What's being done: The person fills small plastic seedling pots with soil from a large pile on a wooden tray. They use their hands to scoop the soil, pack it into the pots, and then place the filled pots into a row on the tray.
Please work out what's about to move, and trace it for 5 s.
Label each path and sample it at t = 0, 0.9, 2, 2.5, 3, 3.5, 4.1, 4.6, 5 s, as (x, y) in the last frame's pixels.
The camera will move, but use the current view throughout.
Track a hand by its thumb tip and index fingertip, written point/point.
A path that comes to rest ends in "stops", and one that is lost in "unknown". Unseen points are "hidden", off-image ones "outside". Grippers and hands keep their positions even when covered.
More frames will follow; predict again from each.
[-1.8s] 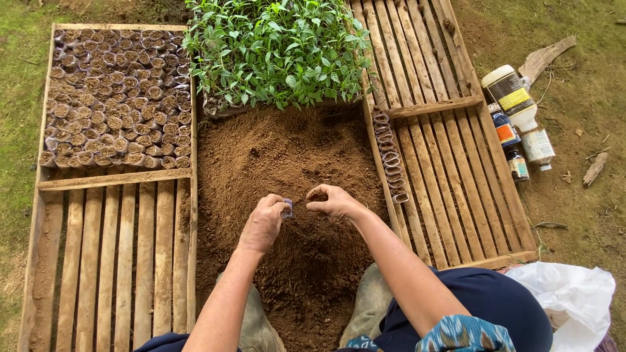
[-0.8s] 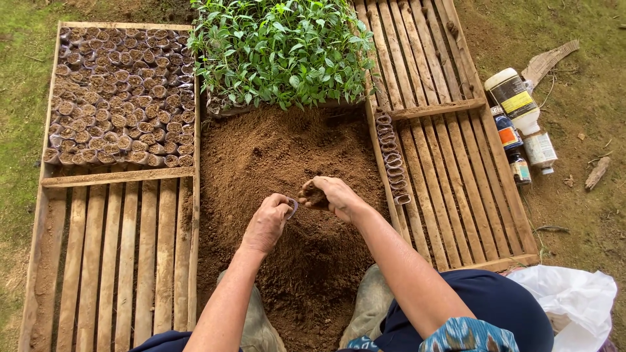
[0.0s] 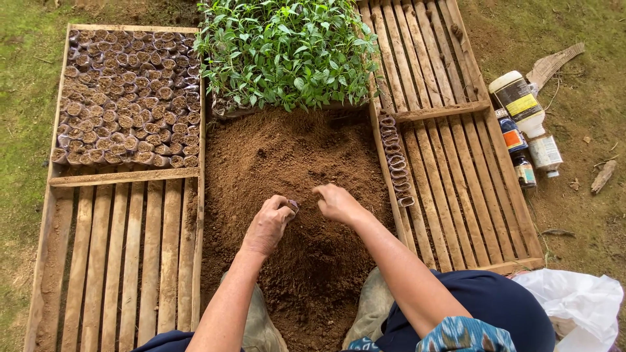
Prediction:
left hand: (291, 219)/(292, 218) (288, 218)/(290, 217) (286, 215)/(289, 217) (288, 218)/(289, 217) (293, 211)/(297, 211) (308, 215)/(303, 196) (309, 214)/(304, 190) (311, 217)/(308, 193) (300, 213)/(295, 191)
right hand: (324, 203)/(312, 191) (303, 203)/(296, 196) (321, 229)/(318, 221) (307, 201)/(288, 195) (305, 216)/(298, 213) (298, 205)/(298, 204) (321, 206)/(293, 202) (326, 197)/(304, 199) (324, 188)/(299, 172)

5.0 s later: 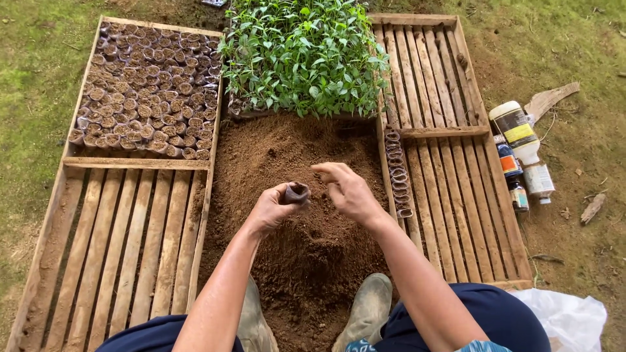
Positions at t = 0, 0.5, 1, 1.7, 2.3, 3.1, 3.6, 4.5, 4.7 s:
small plastic seedling bag: (296, 194) (296, 196) (296, 199) (304, 202) (307, 199) (313, 203) (310, 204) (309, 205) (302, 202)
left hand: (308, 209)/(304, 188) (312, 206)/(307, 185) (307, 209)/(306, 188) (314, 218)/(312, 198) (306, 214)/(314, 185) (316, 219)/(320, 190) (315, 221)/(319, 200) (315, 219)/(317, 197) (313, 209)/(313, 194)
right hand: (333, 186)/(311, 169) (316, 235)/(313, 211) (335, 220)/(334, 217) (317, 191)/(300, 193) (327, 185)/(317, 189) (327, 184)/(319, 177) (316, 201)/(319, 201) (322, 182)/(314, 178) (343, 207)/(341, 202)

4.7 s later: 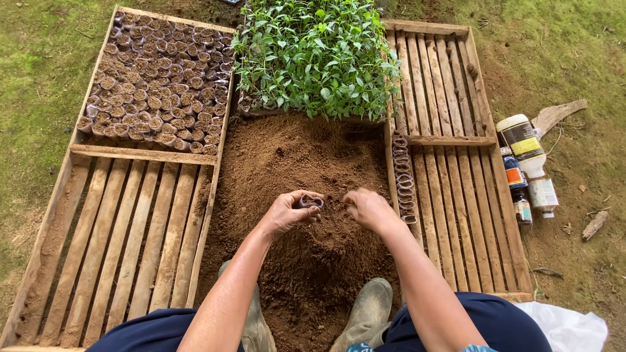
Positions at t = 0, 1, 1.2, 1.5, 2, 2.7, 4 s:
right hand: (349, 210)/(347, 205) (324, 193)/(311, 192) (327, 195)/(307, 193) (338, 204)/(306, 199) (321, 203)/(319, 204) (322, 196)/(321, 196) (342, 208)/(298, 191)

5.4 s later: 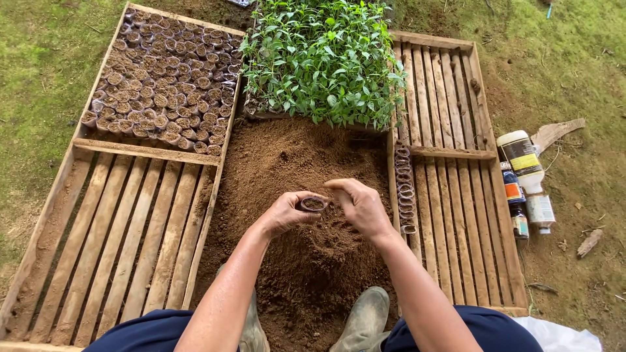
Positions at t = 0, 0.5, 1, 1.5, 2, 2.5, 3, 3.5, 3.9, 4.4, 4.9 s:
small plastic seedling bag: (312, 204) (310, 202) (309, 202) (315, 203) (314, 200) (324, 200) (330, 194) (333, 192) (378, 184) (431, 242) (410, 243)
left hand: (323, 221)/(324, 198) (319, 216)/(322, 194) (325, 216)/(329, 199) (329, 218)/(333, 197) (323, 215)/(329, 178) (325, 218)/(332, 178) (324, 207)/(326, 193) (327, 206)/(328, 189) (354, 207)/(353, 170) (321, 206)/(323, 176) (219, 247)/(231, 208)
right hand: (336, 193)/(326, 184) (333, 220)/(328, 217) (343, 217)/(305, 196) (350, 218)/(312, 190) (348, 205)/(331, 167) (328, 209)/(324, 191) (327, 205)/(328, 183) (329, 201)/(329, 182) (382, 198)/(379, 176) (429, 254)/(428, 241) (412, 251)/(407, 239)

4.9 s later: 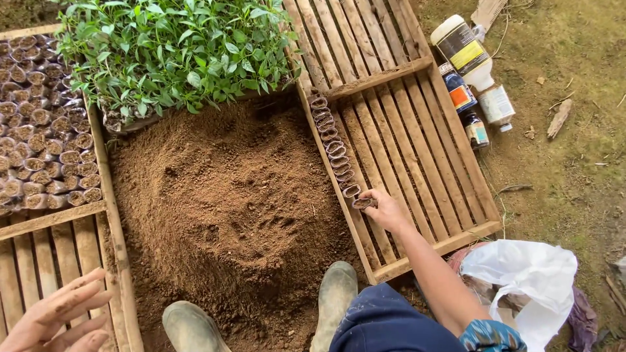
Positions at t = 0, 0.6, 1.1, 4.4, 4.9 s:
left hand: (103, 338)/(105, 281) (92, 329)/(117, 299) (94, 340)/(120, 311) unknown
right hand: (367, 212)/(358, 201) (361, 208)/(362, 192) (360, 208)/(361, 184) (481, 292)/(478, 296) (495, 296)/(494, 295)

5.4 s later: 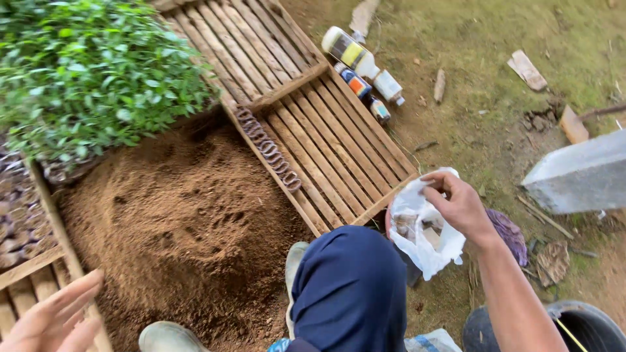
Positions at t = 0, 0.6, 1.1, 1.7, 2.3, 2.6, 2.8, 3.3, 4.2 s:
small plastic seedling bag: (423, 187) (187, 264) (176, 259) (180, 265) (175, 253) (172, 253) (173, 253) (172, 255) (215, 283)
left hand: (106, 321)/(105, 272) (191, 267)/(188, 255) (179, 260)/(173, 257) (175, 258)/(175, 252) (165, 257)/(165, 256) (163, 259)/(161, 259) (164, 260)/(163, 260) (163, 263)/(163, 259) (216, 294)/(206, 305)
right hand: (422, 191)/(418, 181) (183, 255)/(162, 240) (174, 259)/(166, 243) (177, 252)/(175, 251) (176, 255)/(181, 241) (179, 251)/(182, 246) (177, 248)/(179, 242) (183, 261)/(179, 259) (219, 276)/(222, 274)

